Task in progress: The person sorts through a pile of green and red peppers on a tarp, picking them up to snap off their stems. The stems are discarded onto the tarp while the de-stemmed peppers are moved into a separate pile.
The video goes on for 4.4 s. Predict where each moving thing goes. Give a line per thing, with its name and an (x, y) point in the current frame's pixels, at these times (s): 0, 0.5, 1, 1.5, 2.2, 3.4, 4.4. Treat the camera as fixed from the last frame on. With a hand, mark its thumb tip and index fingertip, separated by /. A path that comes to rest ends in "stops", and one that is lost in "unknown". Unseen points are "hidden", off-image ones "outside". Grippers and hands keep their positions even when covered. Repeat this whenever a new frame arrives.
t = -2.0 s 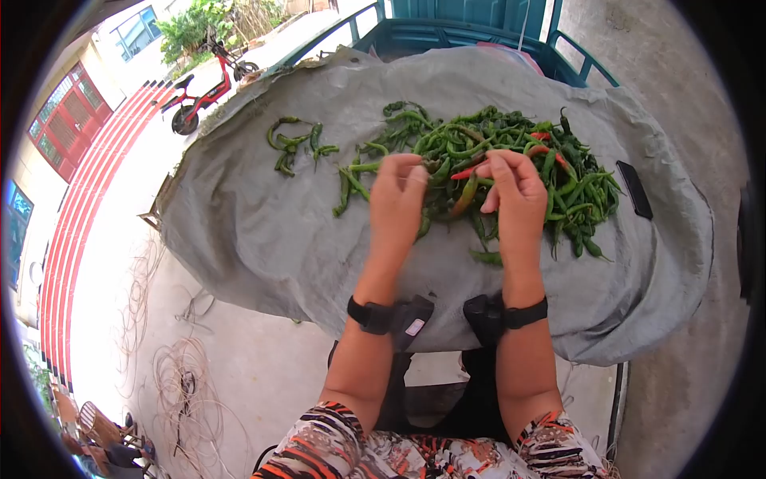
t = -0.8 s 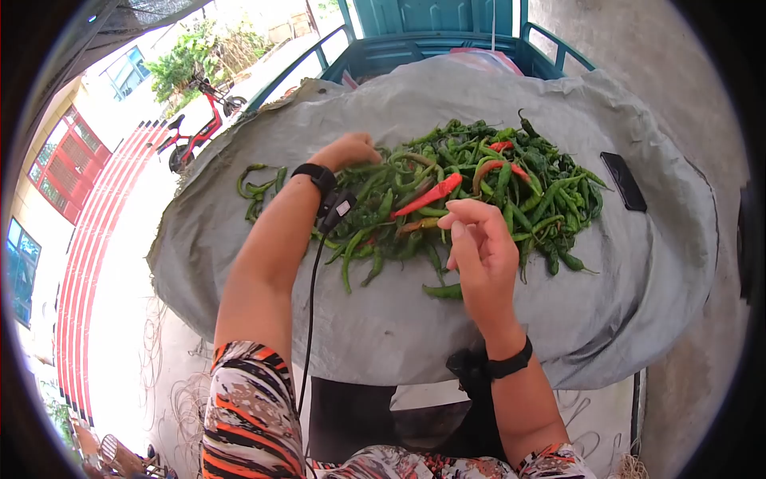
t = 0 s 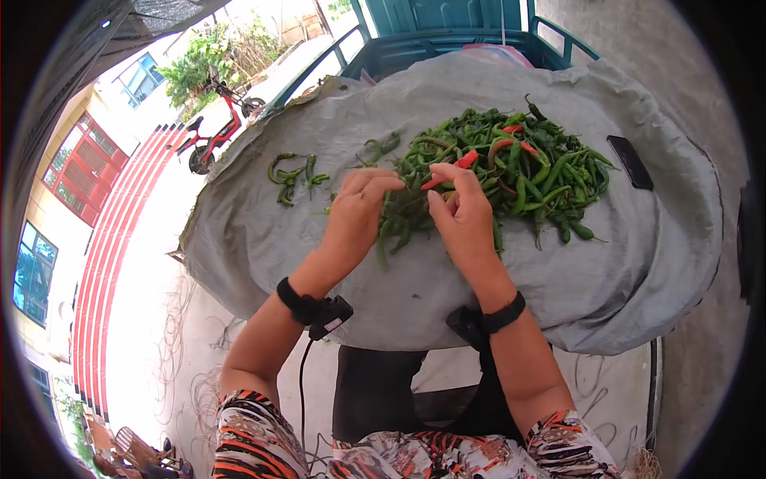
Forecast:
thick green pepper: (463, 256) (463, 256) (463, 256) (463, 256) (463, 256) (463, 256) (488, 254)
pointed green pepper: (405, 192) (408, 186) (408, 128) hidden hidden hidden hidden
left hand: (381, 193)/(397, 181) (385, 174)/(388, 160) (391, 158)/(389, 138) (383, 142)/(379, 133) (386, 174)/(391, 158) (413, 212)/(420, 180) (479, 261)/(479, 244)
right hand: (433, 199)/(436, 169) (421, 205)/(421, 178) (448, 190)/(454, 164) (445, 189)/(443, 172) (448, 178)/(446, 169) (473, 168)/(470, 162) (516, 165)/(511, 157)

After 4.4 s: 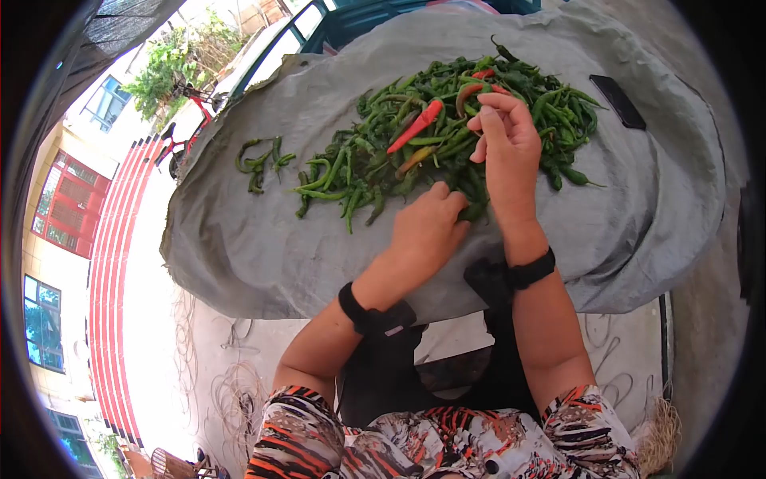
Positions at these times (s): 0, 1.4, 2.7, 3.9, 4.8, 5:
left hand: (462, 221)/(459, 202) (335, 164)/(327, 155) (371, 215)/(363, 199) (303, 169)/(296, 161) (355, 210)/(343, 191) (323, 193)/(315, 181)
right hand: (486, 109)/(480, 101) (429, 137)/(420, 141) (409, 130)/(399, 126) (431, 127)/(420, 122) stops

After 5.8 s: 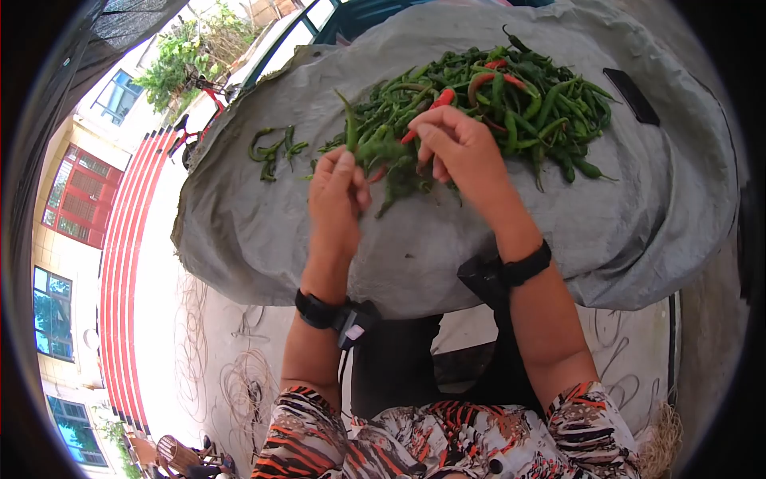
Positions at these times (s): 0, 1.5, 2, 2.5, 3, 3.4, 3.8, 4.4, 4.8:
curled dark green pepper: hidden hidden hidden (419, 198) (419, 198) (419, 198) (419, 198) (419, 198) (406, 182)
small green pepper: hidden hidden hidden hidden hidden (353, 212) (357, 187) hidden hidden
left hand: (345, 151)/(355, 147) (385, 172)/(391, 159) (391, 181)/(382, 166) (355, 177)/(351, 167) (343, 177)/(347, 179) (355, 222)/(342, 212) (360, 200)/(354, 188) (369, 184)/(354, 164) (402, 194)/(390, 181)
right hand: (422, 130)/(414, 133) (423, 180)/(405, 163) (420, 151)/(406, 143) (430, 94)/(419, 73) (367, 171)/(365, 161) (364, 142)/(373, 102) (358, 179)/(361, 175) (392, 125)/(392, 106) (390, 140)/(385, 139)

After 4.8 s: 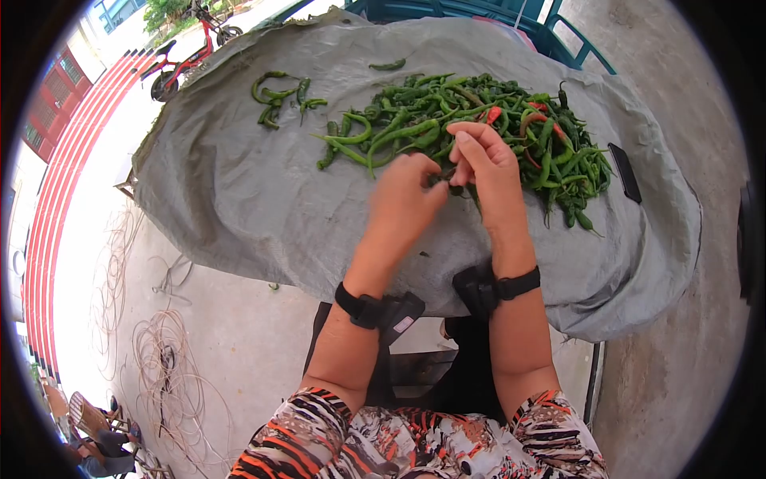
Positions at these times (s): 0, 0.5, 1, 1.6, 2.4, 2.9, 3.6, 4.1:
short dark green pepper: (410, 192) (410, 192) (399, 167) hidden hidden hidden hidden hidden
curled dark green pepper: (440, 180) (426, 151) hidden hidden hidden hidden hidden hidden
left hand: (437, 190)/(430, 173) (413, 161)/(399, 160) (416, 171)/(406, 150) (347, 167)/(338, 153) (391, 139)/(388, 124) (408, 144)/(405, 128) (472, 165)/(474, 147) (495, 160)/(492, 164)
right hand: (461, 136)/(450, 132) (453, 144)/(445, 138) (438, 144)/(433, 142) (461, 126)/(451, 117) (458, 132)/(438, 131) (508, 132)/(491, 124) (548, 165)/(556, 148) (490, 173)/(492, 138)

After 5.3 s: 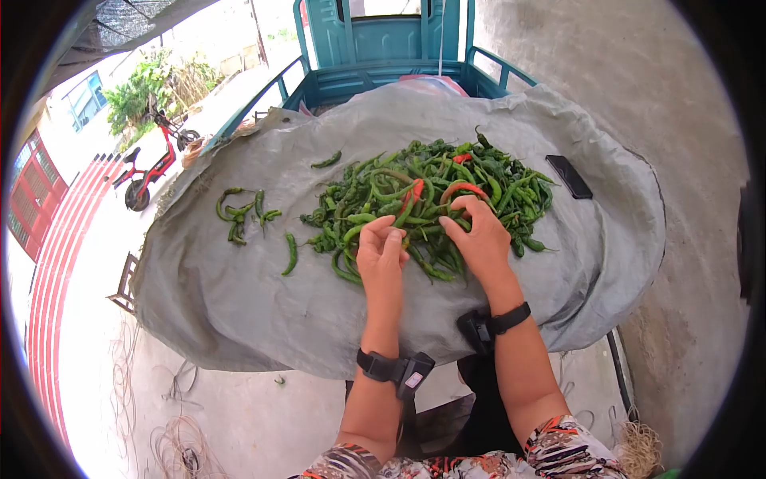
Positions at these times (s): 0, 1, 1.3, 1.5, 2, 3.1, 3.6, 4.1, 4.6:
left hand: (395, 231)/(393, 220) (363, 222)/(345, 209) (403, 224)/(409, 231) (376, 220)/(382, 230) (432, 233)/(435, 235) (399, 228)/(397, 214) (454, 240)/(452, 224) (406, 226)/(406, 219) (443, 244)/(445, 241)
right hand: (449, 222)/(458, 208) (441, 228)/(445, 202) (418, 251)/(409, 228) (428, 242)/(423, 225) (449, 227)/(439, 207) (514, 207)/(513, 200) (508, 201)/(511, 193) (498, 201)/(502, 189) (503, 200)/(507, 185)

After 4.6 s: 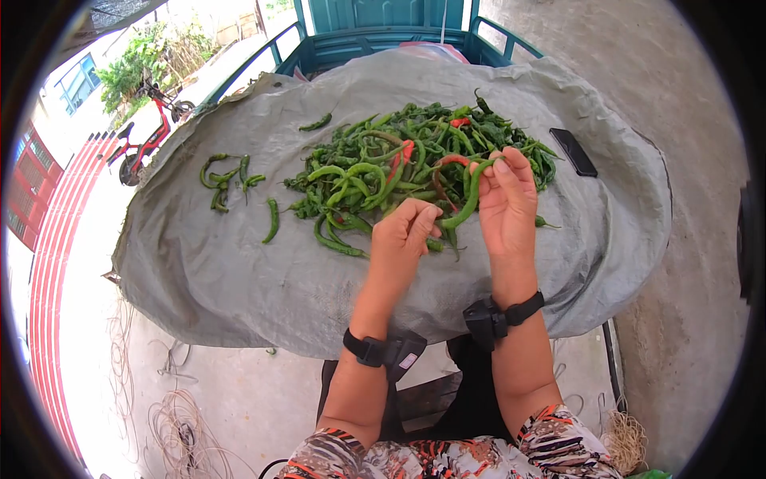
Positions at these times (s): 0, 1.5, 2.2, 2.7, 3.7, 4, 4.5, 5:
curved red and brown pepper: (444, 160) (444, 160) (444, 160) (444, 160) (402, 161) (402, 148) stops
long green pepper: hidden (497, 159) (497, 159) (497, 159) (483, 166) (461, 165) (414, 141) (414, 141)
left hand: (433, 212)/(437, 209) (351, 169)/(314, 160) (495, 195)/(500, 168) (389, 145)/(366, 122) (399, 162)/(391, 146) (442, 174)/(437, 161) (355, 153)/(321, 151) (419, 176)/(420, 163)
right hand: (503, 167)/(507, 150) (539, 194)/(540, 181) (531, 189)/(526, 181) (482, 194)/(491, 187) (489, 180)/(491, 162) (472, 186)/(472, 179) (483, 186)/(486, 162) (480, 181)/(490, 161)

